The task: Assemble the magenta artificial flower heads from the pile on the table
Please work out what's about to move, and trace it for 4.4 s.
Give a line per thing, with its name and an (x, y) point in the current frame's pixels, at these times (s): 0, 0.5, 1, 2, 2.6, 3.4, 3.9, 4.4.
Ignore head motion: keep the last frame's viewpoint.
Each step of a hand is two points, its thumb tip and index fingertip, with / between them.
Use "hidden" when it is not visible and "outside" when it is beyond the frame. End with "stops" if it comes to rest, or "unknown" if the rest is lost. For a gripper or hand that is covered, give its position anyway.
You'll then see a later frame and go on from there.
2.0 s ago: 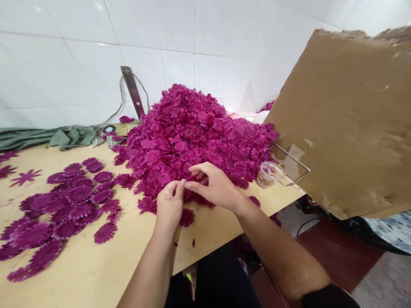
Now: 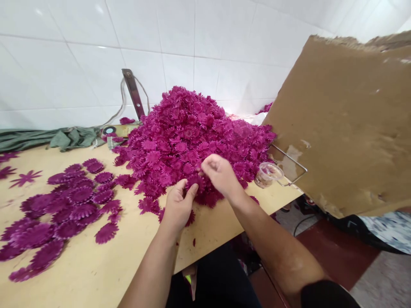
left hand: (200, 184)/(195, 190) (192, 180)/(187, 192) (199, 185)/(194, 191) (197, 182)/(192, 186) (198, 181)/(194, 190) (198, 182)/(192, 186) (197, 181)/(192, 186) (187, 177)/(188, 191)
right hand: (203, 163)/(204, 166) (203, 172)/(192, 167) (203, 167)/(199, 173) (214, 158)/(212, 154) (196, 172)/(195, 176) (195, 169)/(197, 172) (207, 152)/(209, 149) (187, 185)/(193, 183)

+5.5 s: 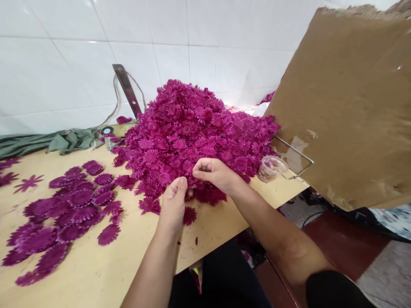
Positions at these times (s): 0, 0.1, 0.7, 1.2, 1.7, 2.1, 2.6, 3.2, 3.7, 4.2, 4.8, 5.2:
small stack of magenta petals: (188, 181) (184, 183) (186, 183) (182, 182) (189, 177) (182, 184) (186, 177) (186, 177) (181, 175) stops
left hand: (190, 178)/(188, 192) (193, 179)/(188, 191) (189, 177)/(185, 191) (191, 179)/(185, 182) (194, 180)/(188, 184) (193, 179)/(182, 188) (190, 174)/(185, 186) (189, 179)/(184, 172) (187, 175)/(183, 175) (178, 173)/(182, 183) (187, 176)/(181, 175) (180, 175)/(179, 185)
right hand: (189, 174)/(195, 174) (197, 161)/(201, 164) (188, 187)/(190, 188) (213, 148)/(210, 147) (192, 170)/(196, 177) (205, 156)/(205, 149) (185, 173)/(189, 175) (189, 168)/(195, 170) (189, 169)/(188, 169) (173, 187)/(180, 182) (198, 155)/(206, 152) (179, 181)/(179, 176)

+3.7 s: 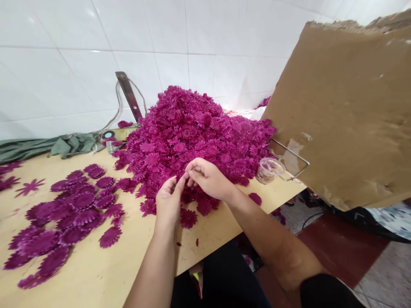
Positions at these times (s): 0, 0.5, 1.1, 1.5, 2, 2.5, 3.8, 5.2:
small stack of magenta petals: (182, 177) (180, 181) (177, 181) (179, 179) (170, 183) (177, 186) hidden hidden
layered magenta petal discs: hidden hidden hidden hidden hidden hidden (78, 212) (259, 134)
left hand: (187, 177)/(184, 177) (179, 175)/(183, 185) (187, 178)/(182, 177) (181, 176)/(180, 186) (174, 173)/(175, 190) (180, 177)/(183, 189) (201, 185)/(202, 174) (193, 181)/(197, 179)
right hand: (189, 171)/(189, 171) (174, 188)/(180, 184) (198, 158)/(206, 155) (179, 183)/(180, 178) (185, 163)/(191, 163) (193, 158)/(196, 156) (102, 210)/(87, 224) (252, 137)/(251, 141)

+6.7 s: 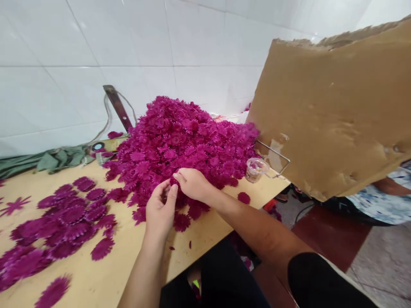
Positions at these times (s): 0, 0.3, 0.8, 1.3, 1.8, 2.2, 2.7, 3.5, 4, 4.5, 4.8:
layered magenta petal discs: (175, 182) (165, 184) (169, 183) (172, 183) (169, 183) (170, 187) (182, 179) (186, 170) (172, 177) (169, 181) (178, 176)
left hand: (177, 185)/(173, 179) (168, 187)/(166, 175) (160, 178)/(166, 177) (173, 189)/(174, 181) (161, 184)/(163, 187) (145, 174)/(145, 178) (166, 185)/(157, 175) (157, 180)/(151, 179) (178, 181)/(173, 176) (164, 174)/(161, 175) (145, 171)/(139, 172)
right hand: (173, 175)/(177, 184) (165, 177)/(170, 187) (164, 188)/(168, 192) (170, 180)/(167, 188) (168, 189)/(162, 176) (174, 187)/(169, 191) (177, 182)/(173, 179) (177, 172)/(175, 170) (171, 170)/(175, 184) (165, 184)/(162, 186) (174, 175)/(174, 182)

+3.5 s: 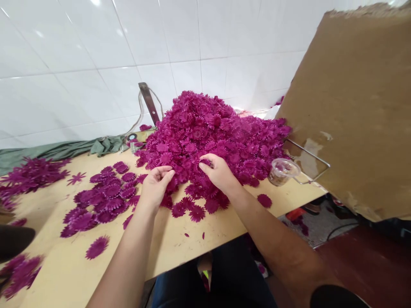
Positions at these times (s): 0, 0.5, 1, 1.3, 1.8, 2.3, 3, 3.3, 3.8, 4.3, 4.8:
layered magenta petal discs: (205, 163) (192, 169) (188, 173) (196, 169) (189, 166) (190, 170) (193, 163) (192, 166) (188, 165) (195, 161) (189, 168)
left hand: (178, 170)/(172, 169) (196, 173)/(193, 168) (184, 165)/(181, 166) (168, 161)/(163, 161) (187, 170)/(189, 161) (183, 167)/(184, 168) (173, 169)/(174, 161) (192, 168)/(192, 164) (171, 159)/(171, 159) (189, 166)/(187, 158) (179, 163)/(180, 163)
right hand: (197, 165)/(195, 163) (191, 162)/(194, 176) (184, 175)/(181, 176) (193, 167)/(193, 174) (191, 162)/(198, 176) (186, 173)/(190, 172) (191, 158)/(204, 169) (189, 160)/(193, 173) (192, 164)/(194, 165) (195, 158)/(200, 162) (185, 173)/(188, 169)

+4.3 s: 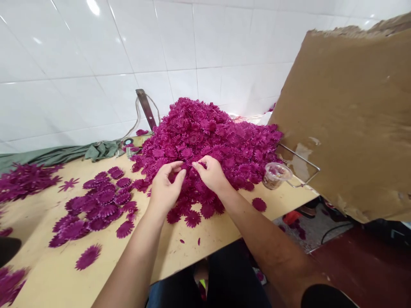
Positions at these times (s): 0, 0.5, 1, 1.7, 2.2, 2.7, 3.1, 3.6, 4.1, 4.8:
layered magenta petal discs: (191, 166) (185, 173) (190, 170) (184, 172) (192, 171) (189, 167) (187, 170) (192, 165) (189, 166) (186, 172)
left hand: (185, 171)/(183, 163) (175, 168)/(176, 167) (191, 178)/(192, 170) (173, 166)/(171, 168) (184, 173)/(179, 164) (188, 171)/(184, 164) (188, 175)/(185, 163) (191, 168)/(185, 168) (189, 171)/(181, 173) (189, 169)/(180, 178)
right hand: (191, 163)/(196, 167) (181, 178)/(184, 174) (187, 164)/(190, 169) (183, 176)/(181, 166) (190, 173)/(186, 169) (190, 162)/(202, 173) (183, 171)/(186, 177) (189, 159)/(194, 167) (191, 167)/(191, 169) (185, 171)/(185, 174)

